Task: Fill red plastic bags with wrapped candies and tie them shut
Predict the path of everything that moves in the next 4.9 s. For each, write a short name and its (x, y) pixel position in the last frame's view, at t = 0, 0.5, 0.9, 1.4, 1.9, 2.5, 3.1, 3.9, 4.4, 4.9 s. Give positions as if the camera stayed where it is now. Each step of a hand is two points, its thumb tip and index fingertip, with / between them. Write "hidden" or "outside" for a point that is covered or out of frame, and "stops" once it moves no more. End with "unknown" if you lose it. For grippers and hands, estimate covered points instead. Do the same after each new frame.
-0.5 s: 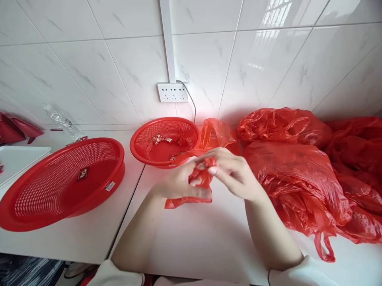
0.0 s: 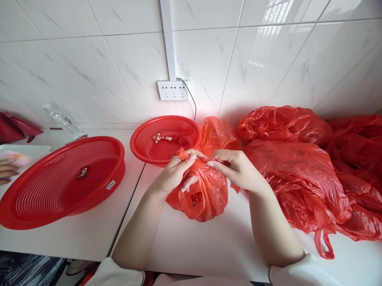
small red plastic bag of candies: (199, 191) (192, 185) (196, 193) (198, 172) (196, 183) (193, 183) (188, 193) (201, 181) (206, 183) outside
left hand: (195, 155)/(206, 156) (193, 152)/(205, 154) (200, 169)/(207, 171) (188, 159)/(201, 150) (191, 161)/(201, 142) (182, 156)/(192, 149) (193, 160)/(204, 169) (179, 168)/(179, 174) (183, 165)/(183, 157) (181, 165)/(181, 156)
right hand: (209, 164)/(215, 172) (215, 191)/(217, 193) (205, 159)/(193, 157) (203, 172)/(206, 173) (212, 156)/(209, 157) (232, 149)/(234, 162) (230, 158)/(236, 168) (247, 158)/(251, 167) (217, 183)/(201, 169) outside

